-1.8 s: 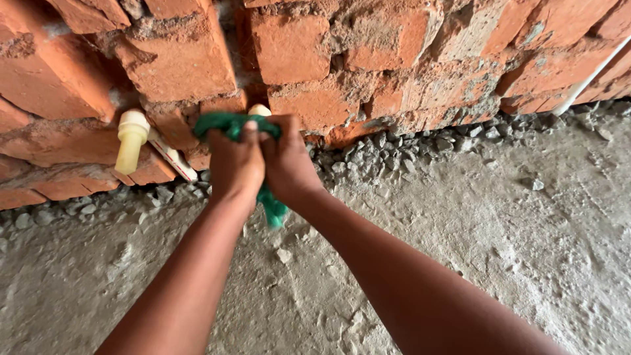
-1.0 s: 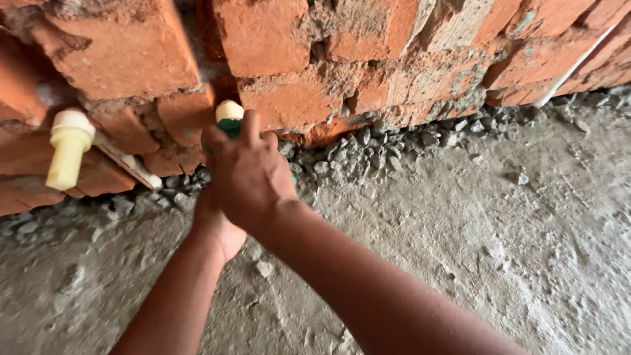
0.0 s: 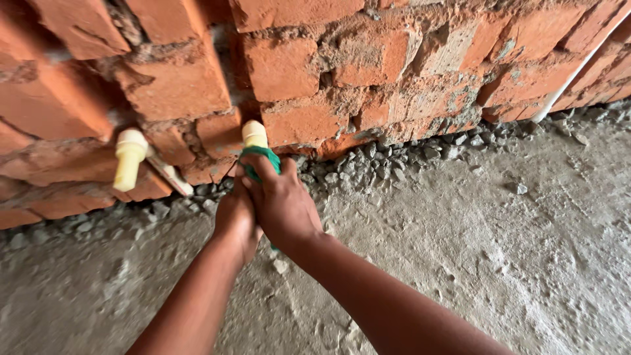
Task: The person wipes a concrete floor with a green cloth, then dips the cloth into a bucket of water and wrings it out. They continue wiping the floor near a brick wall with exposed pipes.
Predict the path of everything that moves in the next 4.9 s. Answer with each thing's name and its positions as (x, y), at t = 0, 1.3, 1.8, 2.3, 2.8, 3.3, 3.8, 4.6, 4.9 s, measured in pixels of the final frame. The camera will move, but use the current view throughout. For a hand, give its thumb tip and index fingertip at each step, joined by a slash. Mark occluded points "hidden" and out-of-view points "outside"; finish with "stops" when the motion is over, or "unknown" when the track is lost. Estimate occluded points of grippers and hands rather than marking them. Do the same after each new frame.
green cloth: (259, 166) (203, 174) (145, 201) (140, 161) (174, 167) (164, 212) (152, 166) (155, 197) (166, 207)
left hand: (235, 170)/(263, 183) (123, 161)/(149, 154) (119, 144)/(127, 155) (108, 126)/(150, 142) (112, 161)/(144, 150) (127, 134)/(142, 164) (105, 156)/(131, 150) (118, 163)/(141, 168) (108, 154)/(144, 156)
right hand: (246, 181)/(248, 162) (124, 166)/(130, 160) (127, 152)/(128, 150) (138, 145)/(132, 136) (114, 165)/(124, 142) (125, 137)/(127, 128) (101, 149)/(117, 134) (108, 149)/(109, 141) (105, 143)/(123, 133)

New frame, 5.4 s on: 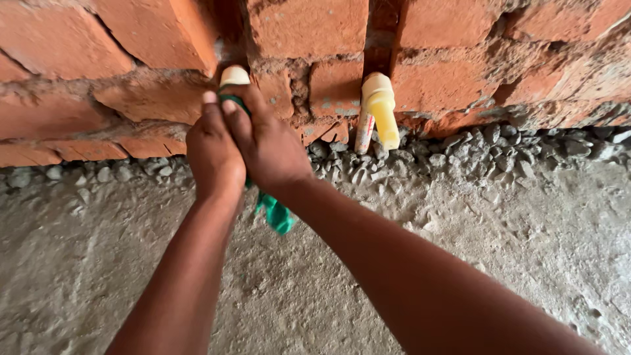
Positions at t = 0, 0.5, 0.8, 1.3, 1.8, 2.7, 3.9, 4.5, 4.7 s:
green cloth: (261, 192) (282, 143) (241, 187) (279, 156) (252, 193) (255, 190) (245, 133) (255, 181) (255, 184)
left hand: (209, 100)/(240, 124) (207, 121)/(238, 119) (209, 97)/(218, 121) (212, 104)/(243, 108) (197, 112)/(219, 121) (212, 128)/(231, 133) (217, 127)/(236, 124) (197, 119)/(214, 135) (196, 115)/(218, 130)
right hand: (229, 104)/(231, 96) (207, 128)/(199, 96) (226, 99)/(228, 88) (199, 126)/(202, 111) (213, 119)/(221, 106) (225, 127)/(234, 114) (199, 132)/(212, 99) (194, 118)/(201, 107) (208, 118)/(217, 103)

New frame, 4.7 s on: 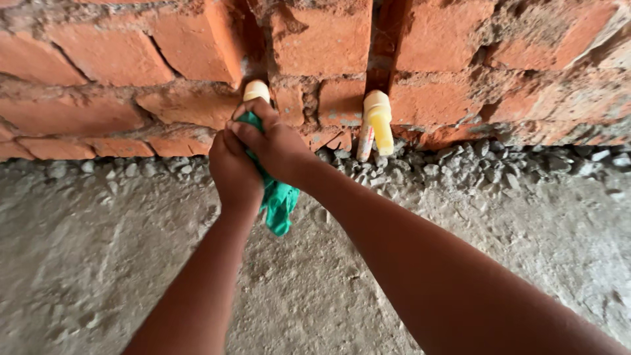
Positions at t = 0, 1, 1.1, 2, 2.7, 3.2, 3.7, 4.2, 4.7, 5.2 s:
green cloth: (274, 187) (284, 191) (282, 192) (294, 190) (300, 140) (294, 174) (309, 195) (338, 246) (357, 274) (349, 306)
left hand: (228, 127)/(245, 139) (247, 127)/(254, 145) (245, 123)/(251, 141) (267, 138)/(257, 141) (272, 153)/(280, 158) (252, 125)/(261, 132) (253, 154)/(263, 169) (304, 213)/(304, 227) (321, 252)/(298, 238) (345, 327)/(331, 291)
right hand: (238, 130)/(246, 116) (243, 131)/(258, 120) (248, 125)/(254, 121) (243, 137)/(259, 121) (255, 141)/(257, 132) (259, 118)/(258, 122) (253, 147)/(269, 130) (361, 271)/(337, 214) (405, 310)/(379, 258) (381, 354)/(362, 281)

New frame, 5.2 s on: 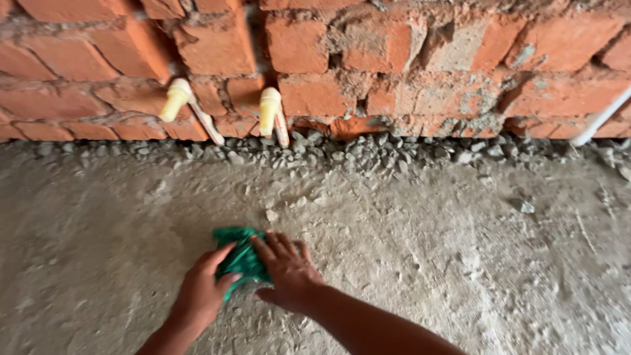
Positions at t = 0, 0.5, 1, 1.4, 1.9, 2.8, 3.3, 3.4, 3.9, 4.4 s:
green cloth: (242, 256) (248, 252) (302, 247) (243, 276) (247, 284) (243, 235) (219, 253) (203, 257) (284, 235) (235, 248)
left hand: (237, 274)/(231, 243) (231, 265)/(228, 226) (277, 264)/(274, 235) (218, 311)/(217, 258) (225, 310)/(224, 301) (206, 243)/(209, 228) (192, 273)/(197, 237) (180, 276)/(180, 234) (261, 255)/(258, 226) (197, 256)/(210, 234)
right hand: (261, 298)/(253, 235) (275, 254)/(252, 249) (324, 249)/(311, 223) (266, 295)/(254, 244) (267, 325)/(247, 259) (266, 253)/(263, 222) (251, 266)/(240, 230) (236, 264)/(220, 237) (312, 221)/(297, 214) (275, 242)/(257, 229)

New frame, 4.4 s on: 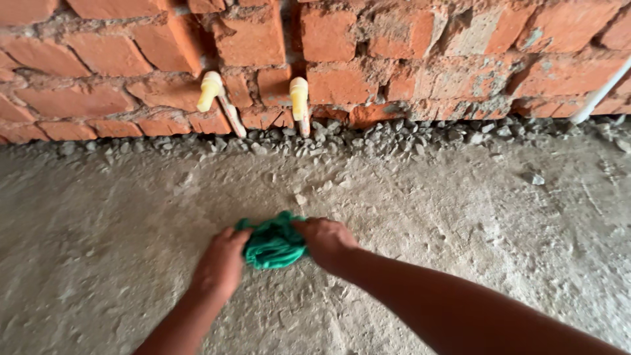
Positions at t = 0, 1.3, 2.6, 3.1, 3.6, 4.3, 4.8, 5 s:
green cloth: (273, 243) (245, 255) (261, 247) (341, 231) (240, 258) (340, 228) (261, 252) (274, 247)
left hand: (237, 252)/(248, 231) (221, 265)/(225, 238) (233, 261)/(234, 225) (304, 243)/(313, 222) (201, 270)/(215, 239) (305, 239)/(310, 225) (220, 266)/(227, 239) (245, 261)/(246, 231)
right hand: (312, 235)/(294, 224) (274, 258)/(263, 248) (299, 247)/(290, 243) (375, 223)/(356, 205) (277, 275)/(259, 252) (366, 217)/(357, 209) (294, 259)/(279, 241) (309, 256)/(302, 246)

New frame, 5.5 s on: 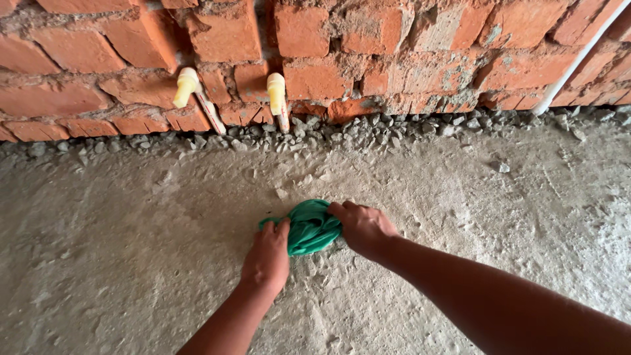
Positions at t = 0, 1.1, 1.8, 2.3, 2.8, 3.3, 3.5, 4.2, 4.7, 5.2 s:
green cloth: (310, 228) (317, 223) (243, 251) (251, 246) (265, 248) (251, 243) (201, 251) (277, 237) (191, 259) (214, 249)
left hand: (278, 248)/(284, 219) (289, 244)/(292, 213) (208, 265)/(215, 234) (230, 262)/(230, 231) (241, 260)/(246, 227) (219, 260)/(226, 232) (172, 271)/(180, 235) (244, 259)/(251, 227) (157, 287)/(163, 252) (186, 276)/(185, 243)
right hand: (339, 219)/(330, 211) (342, 220)/(335, 212) (286, 263)/(265, 251) (295, 264)/(287, 243) (281, 279)/(290, 239) (270, 269)/(276, 239) (247, 272)/(224, 245) (318, 236)/(305, 224) (204, 291)/(213, 244) (264, 246)/(240, 234)

